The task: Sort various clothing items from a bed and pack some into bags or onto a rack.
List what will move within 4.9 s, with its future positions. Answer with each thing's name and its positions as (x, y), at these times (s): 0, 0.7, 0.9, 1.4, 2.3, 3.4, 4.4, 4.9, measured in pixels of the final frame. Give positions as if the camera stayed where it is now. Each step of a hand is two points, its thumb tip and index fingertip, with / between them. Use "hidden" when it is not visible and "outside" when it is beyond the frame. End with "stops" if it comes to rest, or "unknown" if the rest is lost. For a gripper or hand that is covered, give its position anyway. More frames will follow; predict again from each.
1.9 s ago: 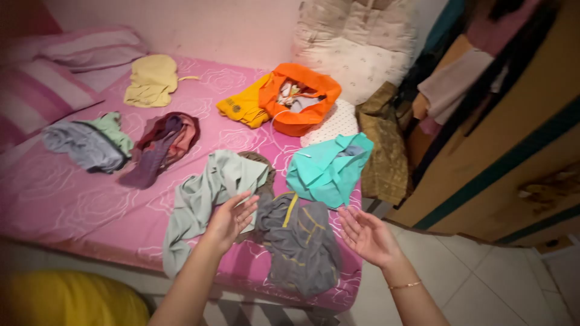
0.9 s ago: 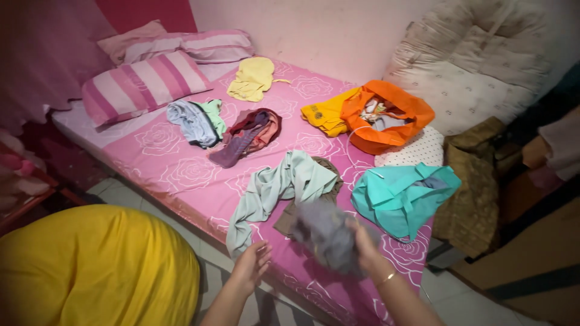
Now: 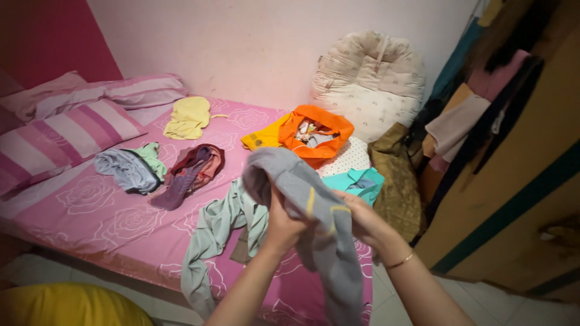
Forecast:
grey jacket with yellow trim: (313, 213) (291, 205) (291, 241) (267, 187) (256, 211) (241, 215) (276, 210) (293, 212)
left hand: (319, 219)/(280, 168) (276, 176)/(266, 161) (264, 170)/(255, 154) (224, 160)/(223, 136) (237, 89)/(259, 100) (141, 78)/(172, 89) (312, 119)/(306, 123) (263, 107)/(241, 106)
right hand: (332, 195)/(317, 194) (325, 195)/(318, 181) (312, 187)/(329, 162) (343, 152)/(329, 137) (312, 197)/(296, 186) (307, 205)/(299, 205) (273, 235)/(316, 204) (364, 167)/(338, 176)

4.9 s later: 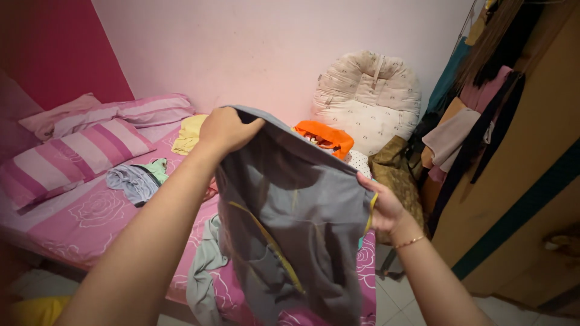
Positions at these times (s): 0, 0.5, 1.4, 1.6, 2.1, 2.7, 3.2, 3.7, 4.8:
grey jacket with yellow trim: (295, 217) (318, 207) (272, 220) (260, 224) (254, 202) (251, 206) (255, 211) (297, 255) (336, 255)
left hand: (266, 121)/(246, 120) (224, 141)/(225, 141) (237, 129)/(233, 113) (181, 137)/(178, 120) (234, 100)/(230, 96) (265, 83)/(229, 90) (207, 165)/(170, 130) (288, 218)/(290, 216) (336, 231)/(349, 225)
right hand: (362, 175)/(337, 184) (397, 141)/(386, 144) (332, 277)/(323, 257) (395, 290)/(395, 281) (334, 264)/(332, 251) (285, 229)/(291, 217) (340, 188)/(324, 189) (309, 189)/(305, 196) (329, 208)/(339, 195)

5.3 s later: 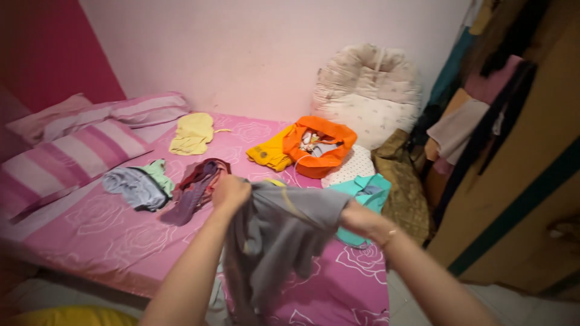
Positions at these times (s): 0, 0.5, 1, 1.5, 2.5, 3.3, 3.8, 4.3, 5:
grey jacket with yellow trim: (276, 235) (293, 222) (446, 242) outside hidden hidden hidden hidden hidden
left hand: (244, 184)/(238, 186) (304, 144)/(296, 119) (556, 145)/outside outside unknown
right hand: (323, 215)/(312, 197) (441, 212)/(463, 201) (533, 175)/(511, 191) outside unknown

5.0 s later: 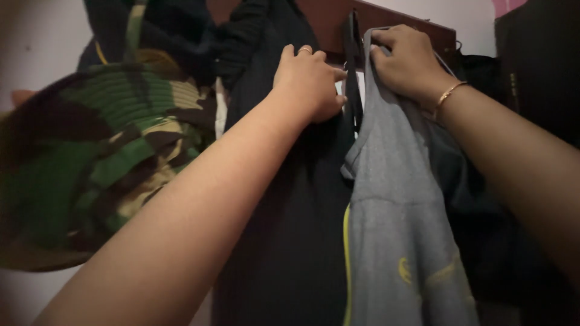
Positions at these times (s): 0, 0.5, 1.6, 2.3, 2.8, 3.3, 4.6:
grey jacket with yellow trim: (403, 208) (386, 191) (366, 199) hidden hidden hidden hidden
left hand: (346, 96)/(344, 70) (347, 98)/(334, 79) (336, 165)/(331, 138) outside unknown
right hand: (374, 48)/(373, 34) (355, 55)/(355, 41) (353, 81)/(359, 55) outside unknown

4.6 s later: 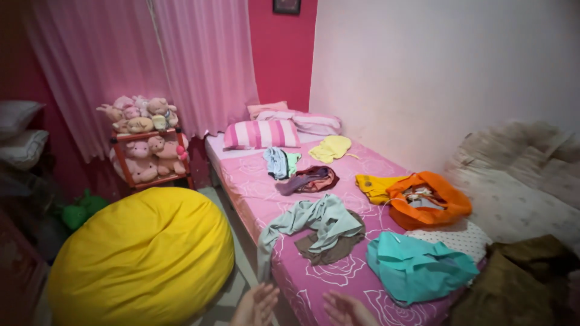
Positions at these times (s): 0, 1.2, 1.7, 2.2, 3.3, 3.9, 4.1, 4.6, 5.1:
pale mint long-sleeved shirt: (313, 222) (313, 222) (306, 208) (309, 209) (283, 153) (281, 100) (284, 106) (299, 125) (301, 136)
left hand: (263, 284)/(273, 286) (267, 197)/(273, 203) (260, 184)/(265, 191) (266, 182)/(270, 190) (276, 116)/(283, 112) (276, 74)/(274, 69) (276, 78)/(278, 77) (292, 83)/(289, 87) (326, 107)/(330, 113)
right hand: (338, 294)/(328, 291) (306, 209)/(303, 212) (281, 212)/(286, 206) (282, 213)/(289, 207) (303, 157)/(309, 155) (338, 86)/(335, 82) (338, 96)/(336, 82) (351, 109)/(354, 112) (335, 106)/(346, 106)

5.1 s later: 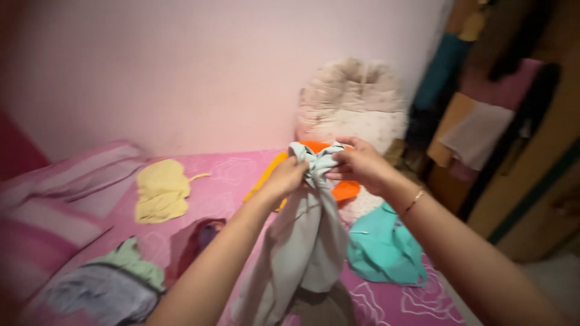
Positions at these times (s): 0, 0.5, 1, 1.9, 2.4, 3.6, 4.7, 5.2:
pale mint long-sleeved shirt: (299, 235) (405, 208) (530, 259) outside outside outside outside outside
left hand: (308, 163)/(312, 167) (426, 157)/(430, 148) (452, 157)/(434, 156) outside outside outside outside outside
right hand: (337, 154)/(336, 143) (460, 133)/(452, 127) outside/(558, 218) outside outside outside outside outside

